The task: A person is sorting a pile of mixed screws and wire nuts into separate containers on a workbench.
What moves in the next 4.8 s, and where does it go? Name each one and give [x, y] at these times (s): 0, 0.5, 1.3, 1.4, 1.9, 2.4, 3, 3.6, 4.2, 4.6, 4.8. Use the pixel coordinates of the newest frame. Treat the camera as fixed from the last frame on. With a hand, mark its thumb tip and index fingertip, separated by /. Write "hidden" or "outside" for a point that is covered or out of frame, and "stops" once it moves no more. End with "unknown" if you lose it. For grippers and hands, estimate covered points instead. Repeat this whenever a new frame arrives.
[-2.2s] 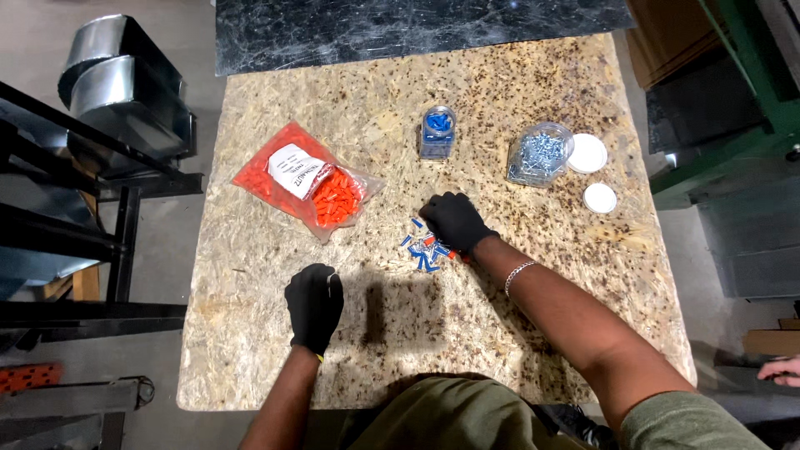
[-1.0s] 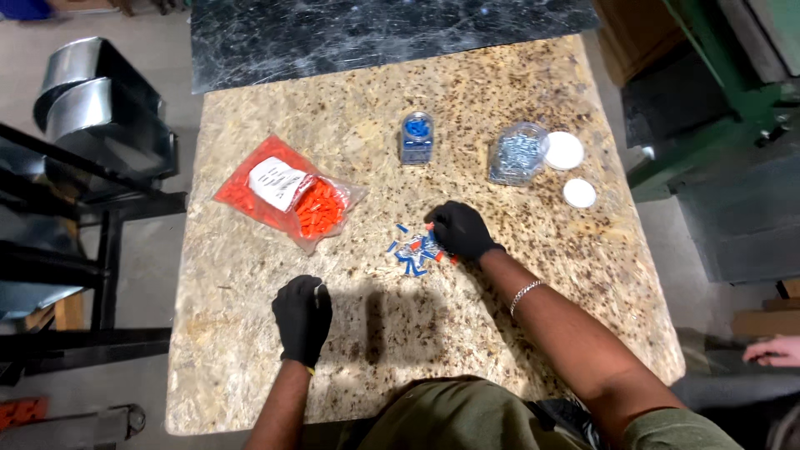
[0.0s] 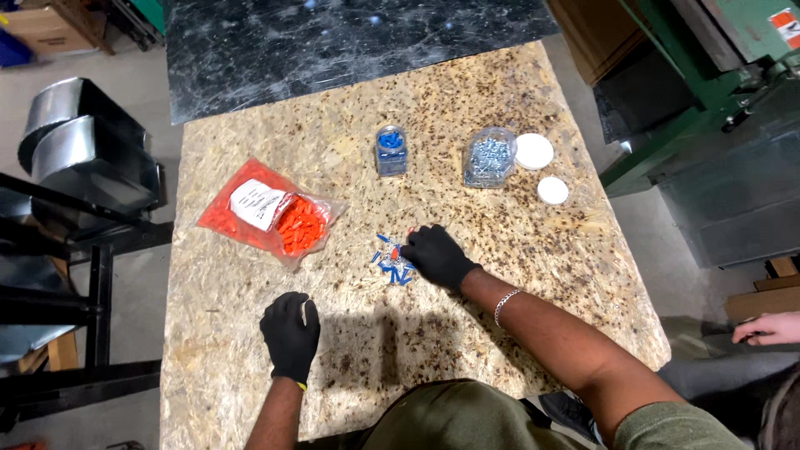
right hand: [408, 250]/[413, 258] [426, 223]/[430, 231] [459, 193]/[458, 197] [438, 231]/[434, 227] [436, 238]/[441, 236] [490, 158]/[489, 158] [431, 234]/[434, 237] [416, 231]/[418, 233] [508, 130]/[506, 129] [430, 240]/[434, 242] [436, 246]/[441, 241]

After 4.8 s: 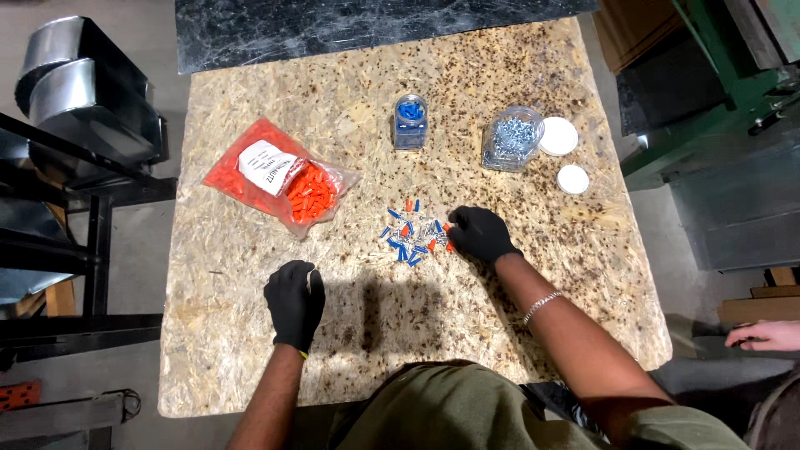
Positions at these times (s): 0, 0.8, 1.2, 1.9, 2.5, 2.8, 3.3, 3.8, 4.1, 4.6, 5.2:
orange wire nut: [446, 228] [425, 208] hidden hidden hidden hidden hidden hidden hidden hidden hidden
right hand: [449, 228]/[454, 223] [424, 212]/[427, 216] [342, 206]/[345, 200] [471, 209]/[466, 206] [448, 231]/[456, 234] [488, 185]/[486, 199] [504, 146]/[503, 141] [442, 232]/[442, 228] [434, 232]/[435, 232] [421, 224]/[425, 224] [526, 129]/[528, 120]

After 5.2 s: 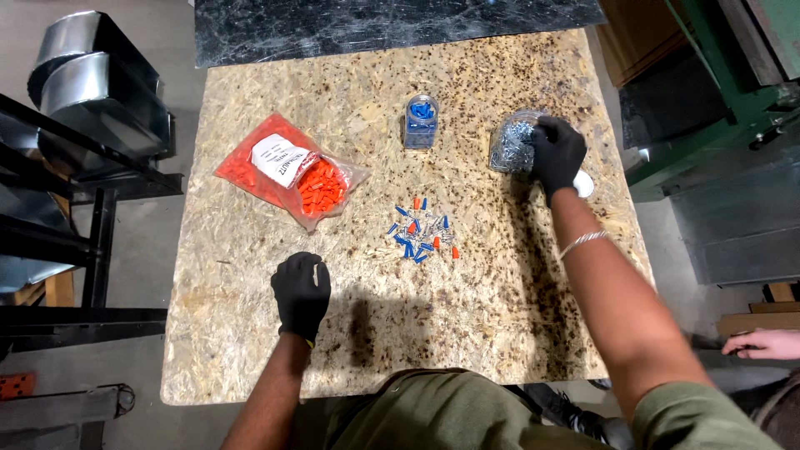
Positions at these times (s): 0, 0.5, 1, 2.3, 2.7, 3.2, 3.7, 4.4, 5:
right hand: [532, 132]/[534, 123] [421, 214]/[419, 213] [412, 213]/[417, 212] [520, 139]/[522, 120] [421, 208]/[423, 205] [444, 115]/[440, 122] [408, 203]/[407, 198] [352, 176]/[351, 176] [449, 214]/[447, 211]

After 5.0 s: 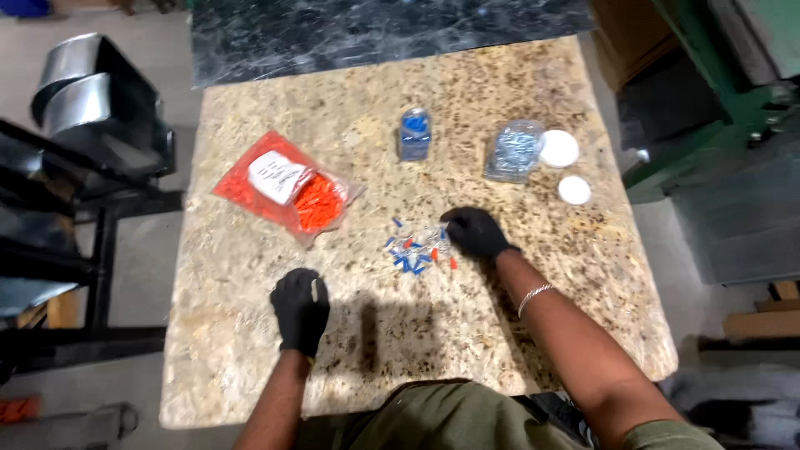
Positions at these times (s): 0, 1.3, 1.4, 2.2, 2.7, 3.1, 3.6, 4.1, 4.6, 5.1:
blue plastic anchor: [398, 222] [398, 222] [398, 222] [398, 222] [402, 169] [407, 122] hidden hidden hidden hidden
silver screw: hidden hidden hidden hidden hidden hidden hidden hidden [478, 169] [533, 125]
right hand: [445, 225]/[443, 222] [415, 173]/[414, 175] [405, 212]/[401, 206] [412, 218]/[414, 215] [396, 203]/[398, 201] [425, 115]/[422, 125] [415, 237]/[412, 228] [401, 240]/[405, 239] [479, 172]/[483, 176] [533, 128]/[532, 132]

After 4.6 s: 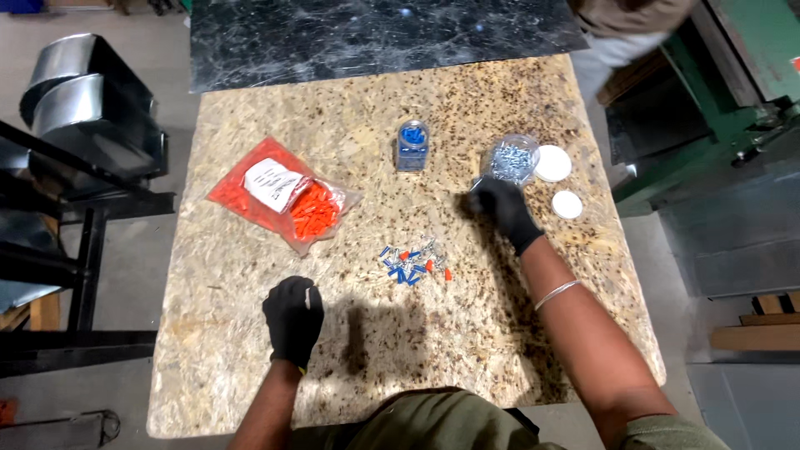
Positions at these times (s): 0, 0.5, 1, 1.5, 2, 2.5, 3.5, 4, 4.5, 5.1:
silver screw: [475, 183] [530, 141] [541, 142] hidden hidden hidden hidden hidden hidden hidden
silver screw: hidden hidden hidden hidden hidden hidden [418, 229] [534, 149] hidden hidden
right hand: [476, 185]/[480, 190] [530, 144]/[529, 147] [537, 143]/[535, 139] [468, 208]/[466, 204] [421, 247]/[428, 241] [488, 173]/[490, 174] [416, 230]/[415, 225] [519, 152]/[526, 137] [423, 262]/[434, 265] [412, 246]/[412, 246]

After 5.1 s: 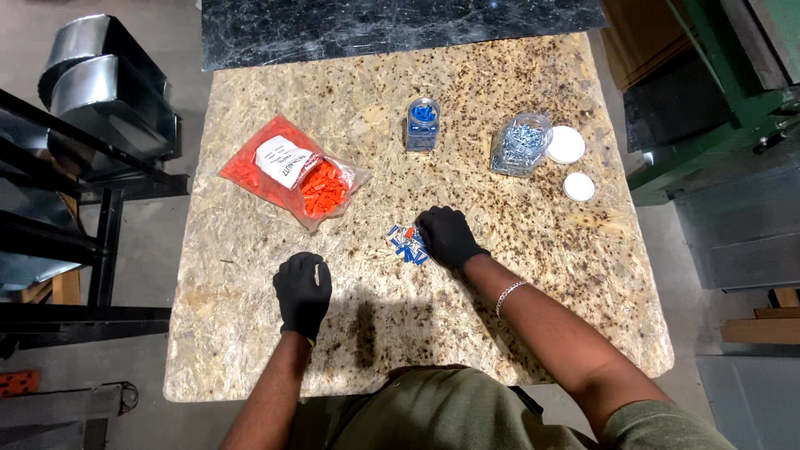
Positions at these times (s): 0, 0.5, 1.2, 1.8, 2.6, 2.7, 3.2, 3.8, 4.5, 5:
right hand: [421, 226]/[422, 226] [507, 147]/[508, 150] [436, 236]/[435, 230] [427, 221]/[432, 222] [438, 232]/[435, 222] [431, 234]/[433, 229] [472, 181]/[472, 186] [452, 231]/[447, 228] [535, 127]/[536, 125] [437, 245]/[441, 244]

